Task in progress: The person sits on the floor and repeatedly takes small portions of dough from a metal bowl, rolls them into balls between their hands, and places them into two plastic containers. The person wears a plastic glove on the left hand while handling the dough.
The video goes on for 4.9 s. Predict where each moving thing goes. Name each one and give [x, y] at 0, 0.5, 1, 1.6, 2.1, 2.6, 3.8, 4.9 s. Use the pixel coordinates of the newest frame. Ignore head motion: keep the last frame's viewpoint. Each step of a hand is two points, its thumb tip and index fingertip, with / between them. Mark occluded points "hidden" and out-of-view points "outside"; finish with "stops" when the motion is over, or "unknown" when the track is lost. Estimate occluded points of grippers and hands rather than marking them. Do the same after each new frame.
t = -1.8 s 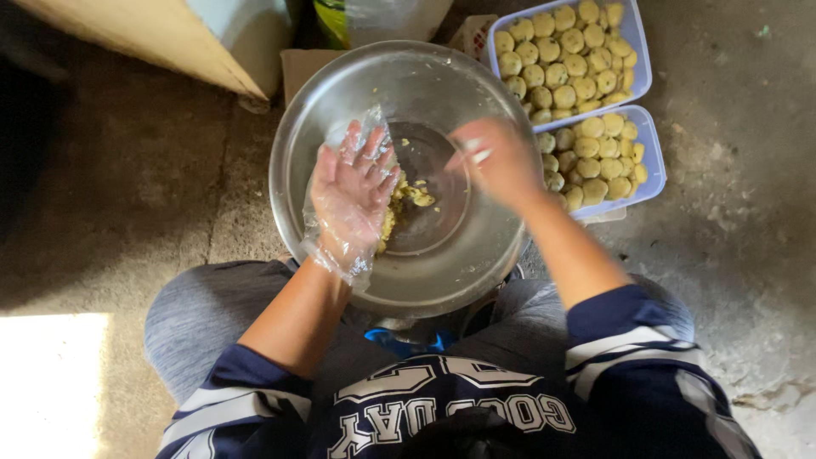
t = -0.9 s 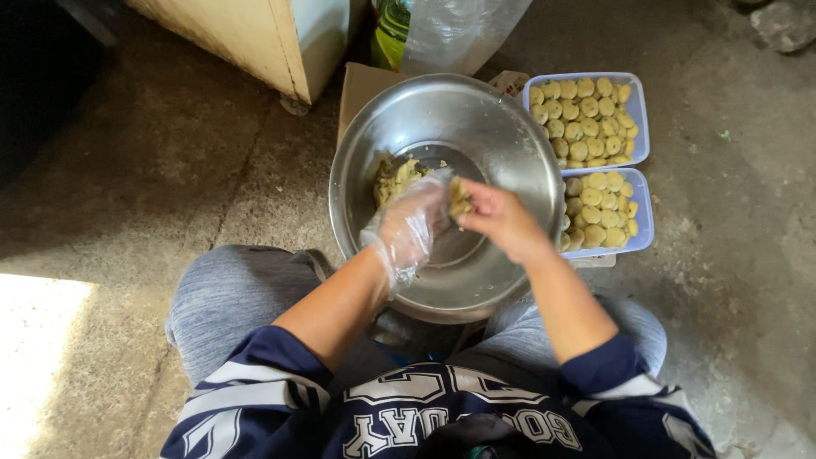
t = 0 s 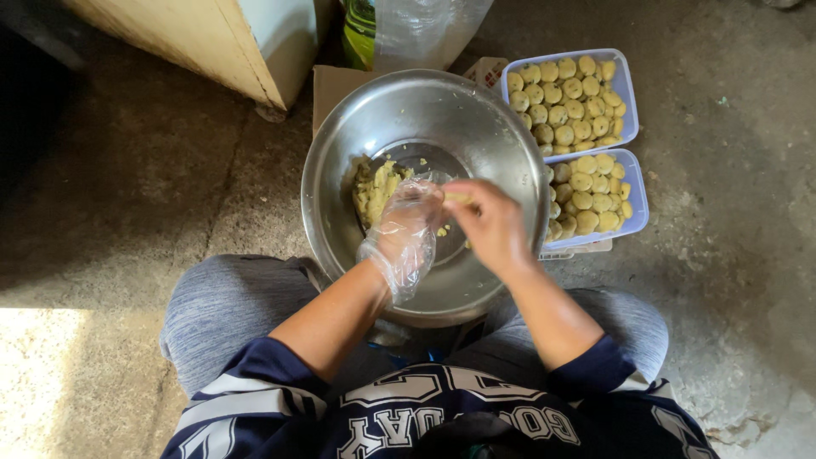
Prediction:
small yellow dough ball: [458, 199] [497, 202] [486, 203] [471, 205] [494, 204] hidden [422, 224] hidden
left hand: [440, 193]/[440, 195] [440, 209]/[438, 176] [448, 213]/[449, 182] [439, 209]/[431, 194] [406, 185]/[430, 185] [409, 190]/[451, 171] [382, 154]/[438, 134] [356, 154]/[384, 143]
right hand: [454, 202]/[453, 182] [496, 177]/[485, 170] [549, 151]/[521, 186] [452, 211]/[453, 198] [501, 173]/[478, 197] [402, 230]/[412, 174] [427, 233]/[425, 200] [556, 147]/[571, 139]

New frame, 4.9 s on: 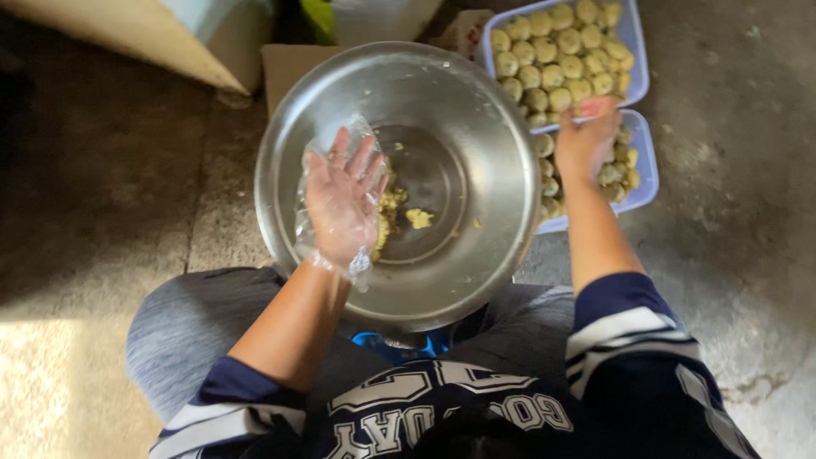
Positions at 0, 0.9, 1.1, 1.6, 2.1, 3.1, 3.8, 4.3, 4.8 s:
small yellow dough ball: hidden hidden hidden hidden [413, 193] [472, 176] [454, 192] [436, 205] [450, 201]
left hand: [313, 154]/[349, 133] [322, 165]/[354, 151] [345, 159]/[375, 150] [349, 157]/[369, 143] [383, 168]/[409, 171] [403, 187]/[429, 176] [420, 208]/[421, 182] [419, 205]/[408, 197] [388, 182]/[394, 172]
right hand: [549, 116]/[565, 107] [420, 199]/[411, 190] [436, 229]/[428, 216] [452, 221]/[453, 217] [434, 190]/[425, 181] [474, 155]/[461, 151] [466, 175]/[443, 179] [427, 216]/[427, 192] [455, 174]/[445, 185]

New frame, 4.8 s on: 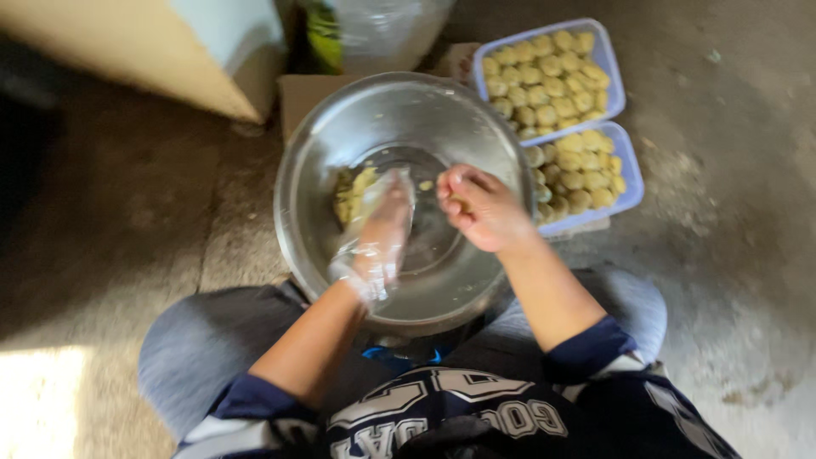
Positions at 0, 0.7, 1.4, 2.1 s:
left hand: [398, 188]/[402, 181] [393, 195]/[432, 180] [413, 205]/[446, 189] [410, 232]/[423, 183]
right hand: [460, 177]/[451, 187] [387, 236]/[391, 176] [393, 228]/[396, 175] [388, 269]/[381, 213]

